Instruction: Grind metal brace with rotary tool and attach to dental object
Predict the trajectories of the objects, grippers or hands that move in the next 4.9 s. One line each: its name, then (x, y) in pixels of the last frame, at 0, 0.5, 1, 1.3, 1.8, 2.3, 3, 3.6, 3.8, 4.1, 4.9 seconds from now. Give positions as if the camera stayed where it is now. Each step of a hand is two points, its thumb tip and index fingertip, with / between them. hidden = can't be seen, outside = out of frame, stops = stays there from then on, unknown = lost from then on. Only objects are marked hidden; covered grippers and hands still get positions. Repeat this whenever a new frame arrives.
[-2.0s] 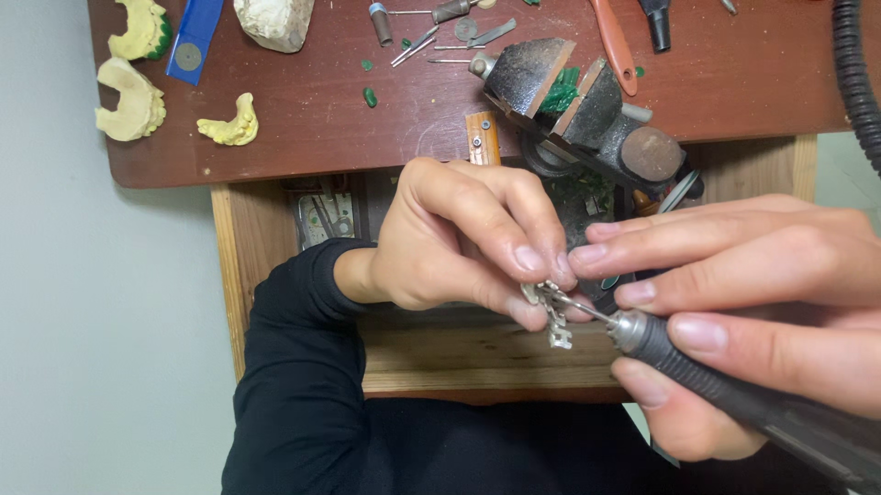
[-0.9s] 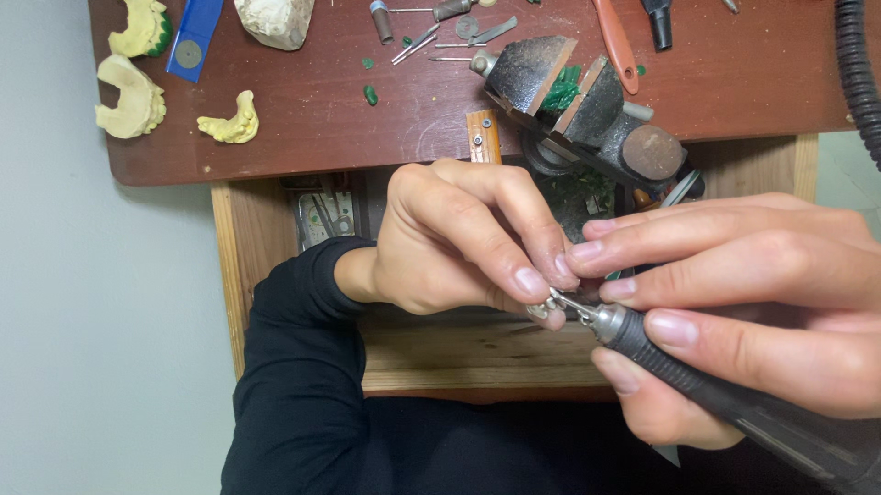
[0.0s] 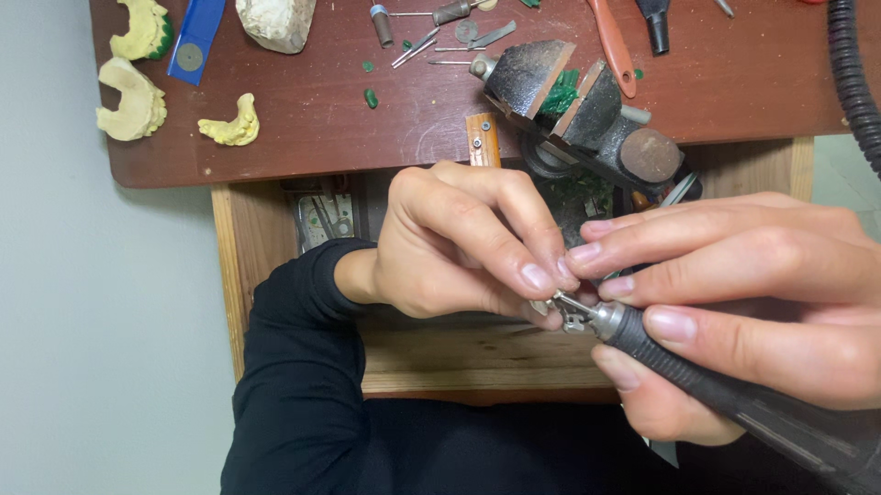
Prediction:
left hand: (546, 334)/(538, 286) (544, 323)/(546, 288) (550, 322)/(549, 288) (545, 323)/(548, 288) (546, 320)/(548, 290) (549, 324)/(546, 294) (544, 321)/(545, 295) (539, 331)/(534, 304) (545, 333)/(532, 302) (544, 334)/(530, 302) (548, 331)/(527, 290)
right hand: (609, 341)/(641, 298) (613, 343)/(641, 295) (623, 350)/(649, 298) (624, 347)/(646, 297) (619, 342)/(644, 301) (615, 345)/(649, 314) (609, 346)/(647, 323) (620, 360)/(653, 336) (619, 359)/(649, 334) (616, 359)/(653, 339) (617, 355)/(649, 326)

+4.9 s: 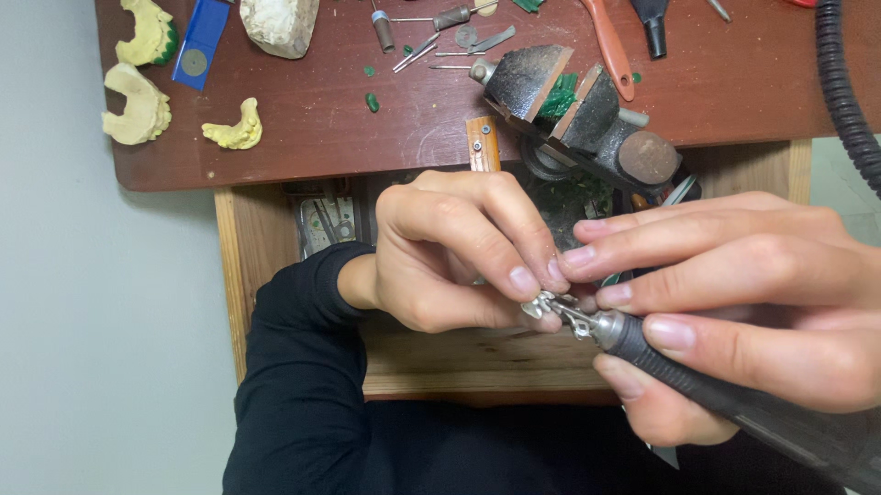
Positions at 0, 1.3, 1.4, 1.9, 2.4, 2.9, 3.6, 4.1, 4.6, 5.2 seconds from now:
silver metal dental brace: (553, 309) (563, 309) (563, 309) (562, 304) (563, 311) (549, 338) (552, 340) (546, 340) (525, 340) (535, 339)
black rotary tool handpiece: (728, 400) (729, 397) (729, 397) (725, 395) (729, 399) (739, 395) (726, 400) (741, 394) (745, 367) (743, 345)
left hand: (548, 331)/(526, 290) (559, 334)/(537, 285) (556, 335)/(534, 287) (555, 332)/(539, 284) (556, 341)/(535, 284) (522, 336)/(538, 272) (522, 341)/(538, 273) (520, 329)/(538, 266) (525, 321)/(541, 265) (534, 312)/(548, 268)
right hand: (616, 355)/(647, 326) (606, 343)/(643, 304) (612, 343)/(642, 303) (606, 347)/(652, 330) (617, 343)/(638, 303) (629, 347)/(647, 300) (603, 350)/(640, 316) (626, 347)/(648, 292) (651, 345)/(678, 324) (651, 334)/(680, 296)

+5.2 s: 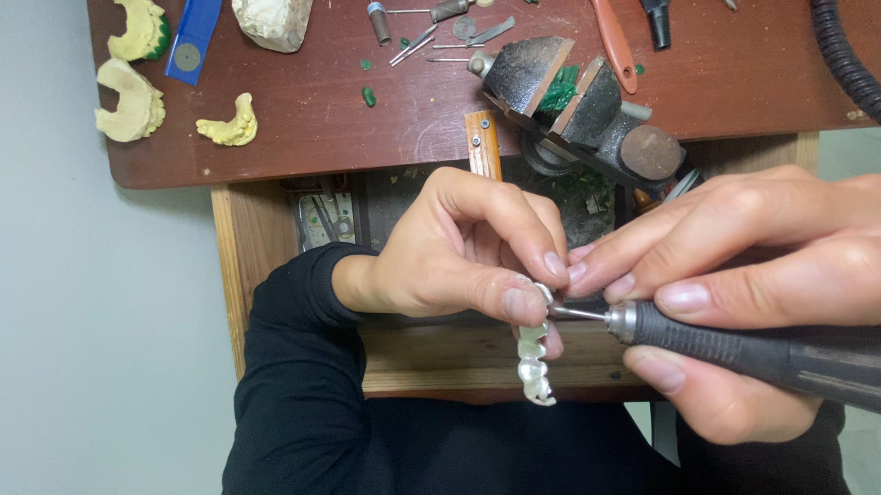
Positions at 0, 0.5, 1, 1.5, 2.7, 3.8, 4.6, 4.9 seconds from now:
silver metal dental brace: (531, 345) (524, 336) (525, 338) (525, 337) (526, 341) (566, 359) (570, 351) (570, 348)
black rotary tool handpiece: (746, 353) (736, 341) (734, 342) (733, 345) (733, 350) (749, 385) (741, 403) (742, 402)
left hand: (530, 317)/(545, 272) (532, 300)/(543, 264) (531, 303)/(545, 267) (532, 303)/(539, 267) (526, 308)/(539, 271) (516, 369)/(522, 297) (538, 386)/(527, 336) (538, 385)/(525, 339)
right hand: (651, 339)/(681, 302) (626, 325)/(663, 288) (613, 328)/(660, 288) (612, 329)/(663, 299) (607, 334)/(661, 299) (651, 350)/(681, 333) (615, 353)/(648, 338) (627, 355)/(667, 347)

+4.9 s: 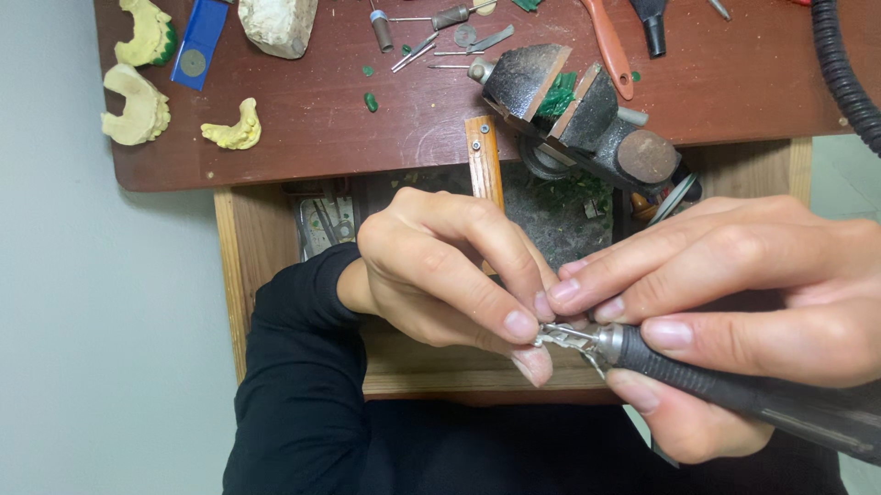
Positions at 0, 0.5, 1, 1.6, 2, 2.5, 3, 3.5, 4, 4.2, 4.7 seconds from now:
silver metal dental brace: (570, 341) (566, 335) (569, 337) (563, 313) (563, 314) (572, 300) (562, 316) (541, 339) (548, 331) (549, 327) (551, 323)
black rotary tool handpiece: (736, 392) (736, 396) (768, 378) (777, 390) (777, 399) (781, 384) (776, 395) (763, 407) (757, 386) (756, 382) (751, 376)
left hand: (538, 378)/(526, 331) (543, 379)/(526, 332) (550, 363)/(520, 335) (482, 329)/(504, 338) (476, 334)/(503, 343) (473, 336)/(494, 343) (480, 330)/(501, 342) (531, 347)/(513, 319) (518, 328)/(530, 332) (521, 323)/(534, 327) (514, 317)/(535, 326)
right hand: (626, 349)/(664, 339) (623, 353)/(660, 339) (687, 370)/(713, 338) (696, 384)/(724, 352) (695, 390)/(713, 364) (701, 378)/(733, 343) (686, 377)/(723, 353) (658, 382)/(688, 360) (659, 371)/(680, 345) (657, 370)/(683, 340) (648, 359)/(676, 331)

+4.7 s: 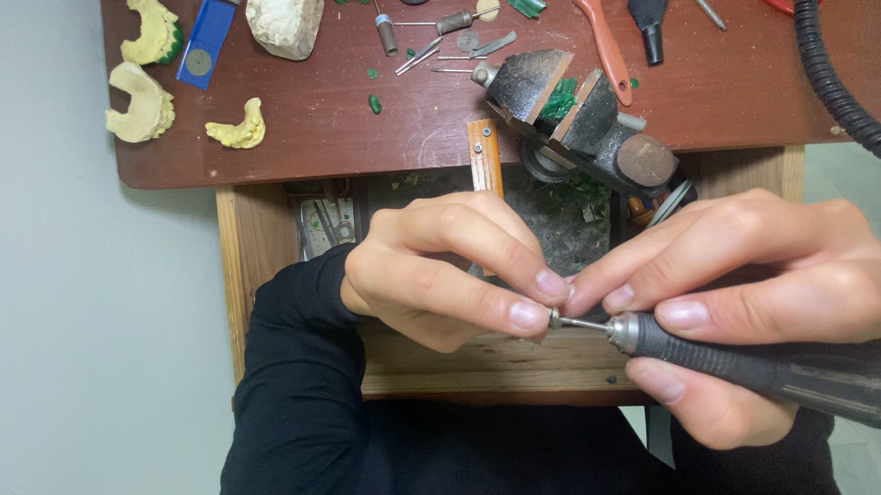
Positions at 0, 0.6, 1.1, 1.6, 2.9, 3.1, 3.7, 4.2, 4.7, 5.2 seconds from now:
black rotary tool handpiece: (746, 370) (748, 367) (745, 370) (750, 366) (760, 354) (758, 354) (756, 366) (757, 344) (781, 342) (794, 356)
left hand: (517, 311)/(539, 320) (521, 307)/(536, 320) (516, 310)/(536, 322) (518, 312)/(534, 320) (518, 300)/(520, 310) (540, 327)/(516, 304) (548, 347)/(504, 327) (545, 347)/(498, 344) (536, 344)/(485, 343) (512, 349)/(487, 348)
right hand: (646, 354)/(673, 326) (652, 347)/(676, 324) (644, 351)/(668, 325) (649, 346)/(679, 323) (666, 345)/(696, 315) (673, 345)/(703, 315) (666, 357)/(700, 329) (656, 338)/(707, 298) (679, 332)/(611, 292) (606, 335)/(709, 352)

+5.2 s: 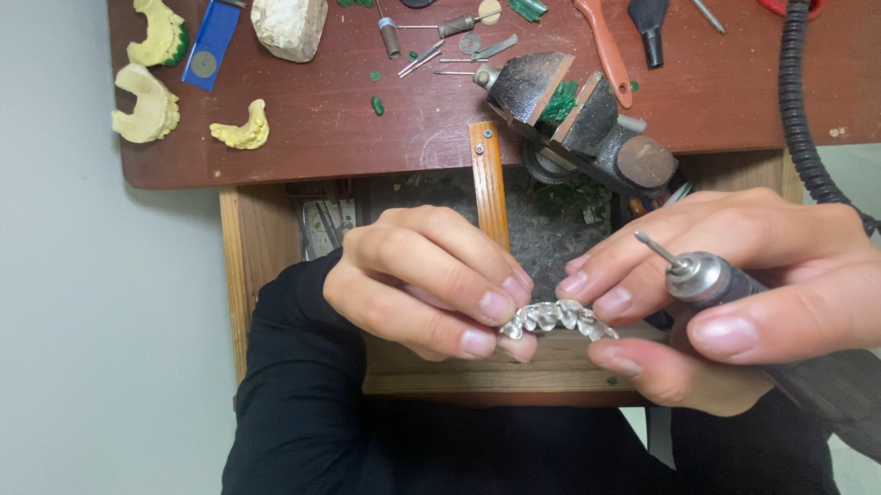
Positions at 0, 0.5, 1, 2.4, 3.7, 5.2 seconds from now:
silver metal dental brace: (556, 315) (555, 320) (554, 322) (546, 323) (551, 330) (552, 334)
black rotary tool handpiece: (791, 351) (796, 364) (795, 366) (788, 359) (795, 365) (802, 368)
left hand: (514, 344)/(489, 343) (533, 351)/(493, 355) (524, 358)/(495, 358) (525, 377)/(489, 366) (534, 380)/(484, 369) (529, 376)/(486, 374)
right hand: (606, 332)/(708, 345) (597, 337)/(699, 355) (602, 338)/(688, 346) (600, 319)/(700, 342) (604, 340)/(712, 353) (599, 350)/(632, 344)

